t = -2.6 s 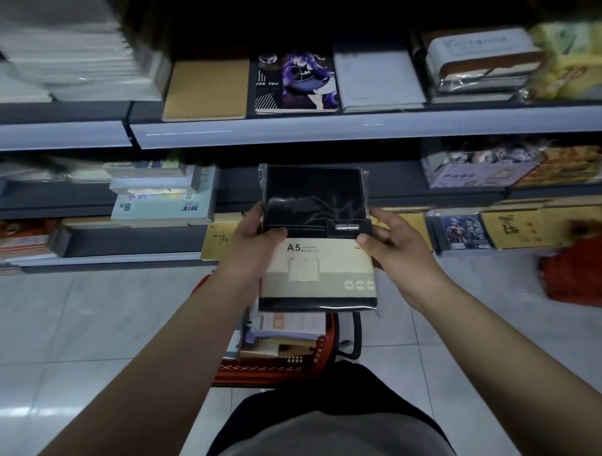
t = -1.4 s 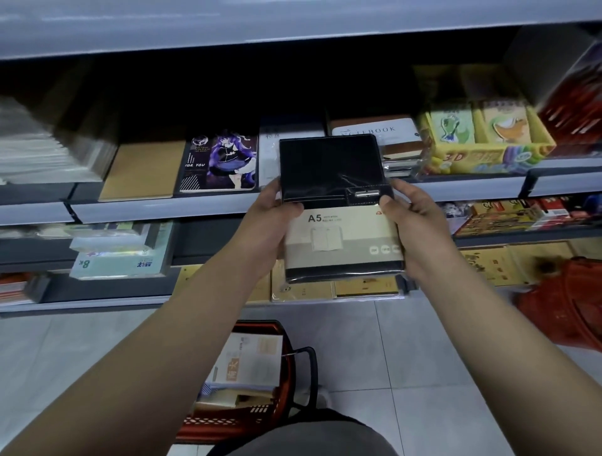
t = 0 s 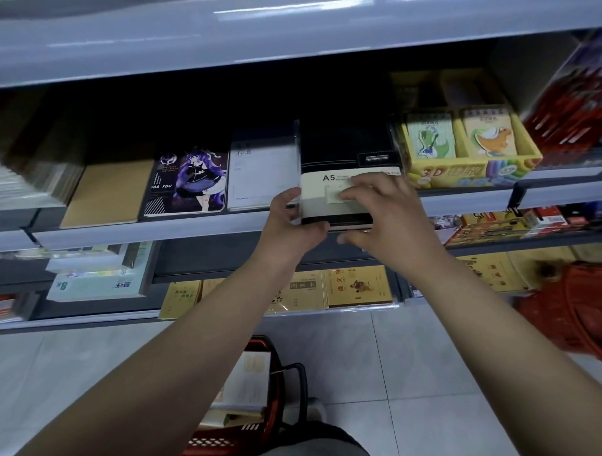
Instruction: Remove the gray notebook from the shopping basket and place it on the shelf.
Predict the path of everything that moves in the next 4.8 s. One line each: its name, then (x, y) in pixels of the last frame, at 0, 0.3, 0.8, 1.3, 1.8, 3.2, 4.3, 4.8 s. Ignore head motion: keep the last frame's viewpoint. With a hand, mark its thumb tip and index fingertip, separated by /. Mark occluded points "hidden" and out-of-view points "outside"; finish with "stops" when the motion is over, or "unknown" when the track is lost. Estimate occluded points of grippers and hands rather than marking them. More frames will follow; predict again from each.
black A5 notebook with cream band: (348, 171) (349, 164) (347, 138) (349, 134) (352, 132) (364, 128) (364, 128) hidden
left hand: (331, 229)/(303, 192) (319, 214)/(301, 181) (314, 201)/(298, 176) (318, 201)/(299, 177) (306, 210)/(293, 186) (229, 217)/(237, 197) (79, 317)/(104, 297) (108, 339)/(114, 336)
right hand: (339, 239)/(344, 199) (347, 217)/(356, 190) (352, 172)/(364, 149) (352, 171)/(370, 149) (374, 167)/(375, 152) (275, 207)/(287, 178) (133, 305)/(144, 297) (142, 324)/(147, 325)

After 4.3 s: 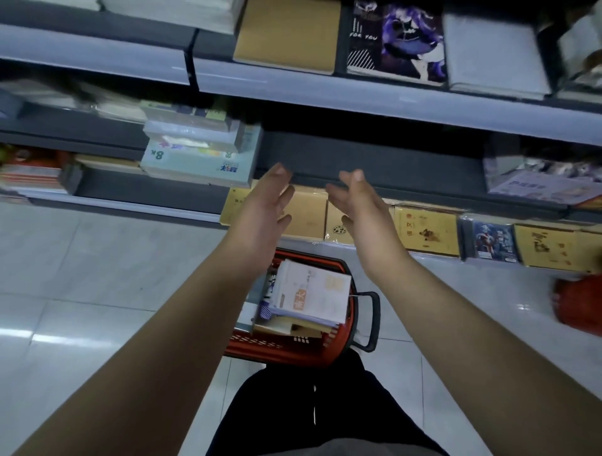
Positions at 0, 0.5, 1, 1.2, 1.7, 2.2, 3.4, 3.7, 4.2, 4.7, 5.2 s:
gray notebook with white band: (250, 306) (250, 306) (250, 306) (250, 306) (246, 296) (248, 299) (259, 264) (276, 253) (303, 241) (323, 234) (392, 192)
left hand: (288, 171)/(284, 161) (235, 220)/(244, 218) (232, 248)/(237, 246) (234, 259)/(233, 259) (235, 267)/(233, 265) (227, 274)/(222, 272) (224, 257)/(224, 247) (241, 253)/(240, 231) (267, 239)/(266, 212) (284, 230)/(293, 193) (371, 183)/(399, 127)
right hand: (356, 171)/(337, 171) (280, 211)/(270, 216) (266, 239)/(260, 248) (261, 247)/(256, 256) (249, 260)/(259, 273) (255, 270)/(255, 285) (269, 237)/(260, 237) (292, 235)/(284, 223) (329, 229)/(323, 210) (378, 220)/(369, 198) (493, 179)/(480, 146)

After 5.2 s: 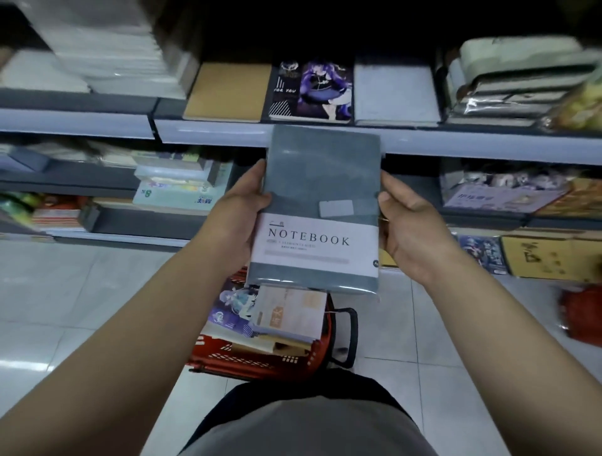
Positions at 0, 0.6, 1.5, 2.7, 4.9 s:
gray notebook with white band: (319, 209) (413, 154) (543, 88) (554, 30) (534, 32)
left hand: (270, 202)/(288, 158) (349, 141)/(354, 92) (468, 89)/(459, 64) (494, 101)/(496, 44) unknown
right hand: (378, 193)/(364, 168) (476, 141)/(468, 110) (568, 137)/(557, 118) (547, 89)/(589, 57) outside/(574, 70)

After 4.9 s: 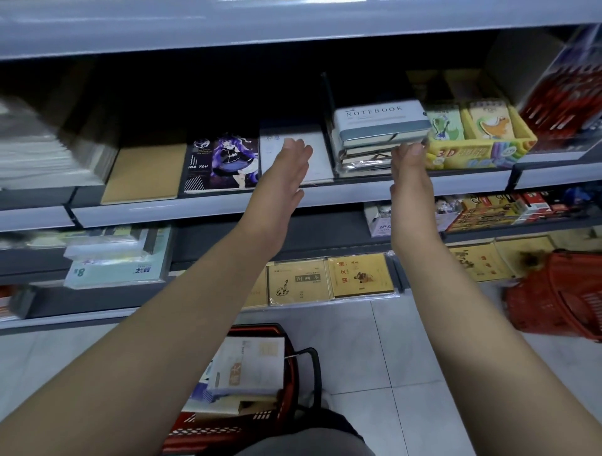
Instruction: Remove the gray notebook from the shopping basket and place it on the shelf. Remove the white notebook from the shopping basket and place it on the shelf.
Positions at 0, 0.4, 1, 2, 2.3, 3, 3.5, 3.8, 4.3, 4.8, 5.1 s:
white notebook with orange print: (247, 365) (247, 365) (247, 365) (247, 365) (247, 365) (247, 365) (247, 365) (246, 362) (250, 362) (246, 356) (237, 349)
right hand: (411, 146)/(400, 143) (335, 168)/(333, 161) (204, 239)/(213, 234) (163, 282)/(170, 281) (164, 302)/(170, 301) (201, 321)/(206, 329) (223, 331)/(235, 338) (228, 336)/(239, 342) (234, 332)/(245, 344) (246, 327)/(245, 331) (246, 327)/(241, 326)

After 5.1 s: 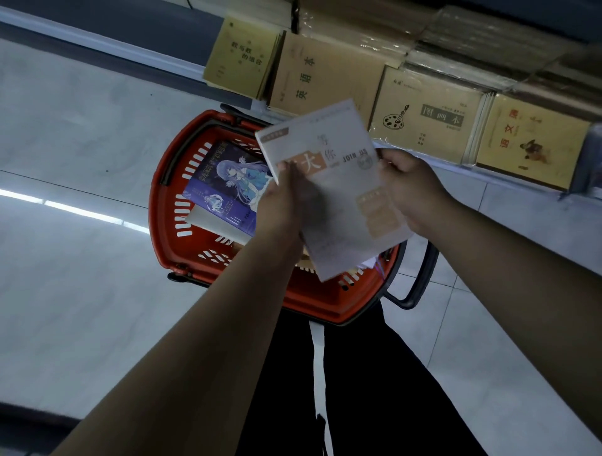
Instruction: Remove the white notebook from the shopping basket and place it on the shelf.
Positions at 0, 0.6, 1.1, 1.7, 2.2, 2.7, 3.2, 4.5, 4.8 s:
white notebook with orange print: (334, 188) (354, 159) (448, 85) hidden hidden hidden hidden hidden hidden
left hand: (289, 154)/(307, 175) (292, 144)/(315, 114) outside unknown
right hand: (378, 158)/(363, 152) (423, 143)/(408, 126) (568, 106)/(546, 65) unknown

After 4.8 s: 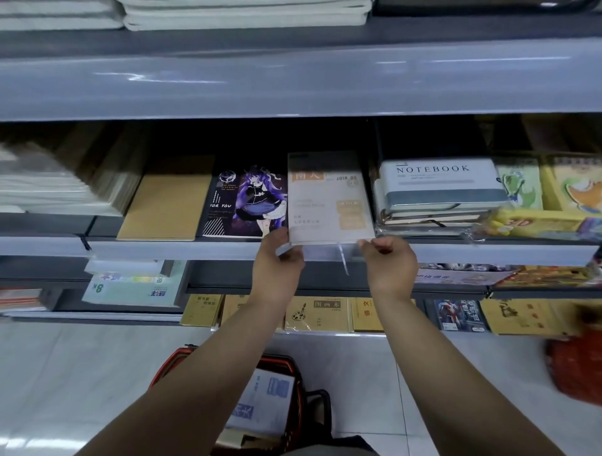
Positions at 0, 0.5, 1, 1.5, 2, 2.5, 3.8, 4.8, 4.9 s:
left hand: (298, 248)/(295, 228) (318, 241)/(302, 203) (408, 228)/(396, 195) (392, 193)/(384, 183) (397, 237)/(390, 189) (381, 215)/(382, 182) (391, 201)/(381, 169) (362, 217)/(359, 200) (356, 218)/(352, 201)
right hand: (363, 236)/(371, 240) (409, 249)/(409, 242) (507, 192)/(497, 186) (498, 190)/(486, 192) (507, 192)/(494, 189) (494, 202)/(482, 197) (471, 225)/(487, 206) (476, 237)/(499, 214) (467, 242)/(489, 219)

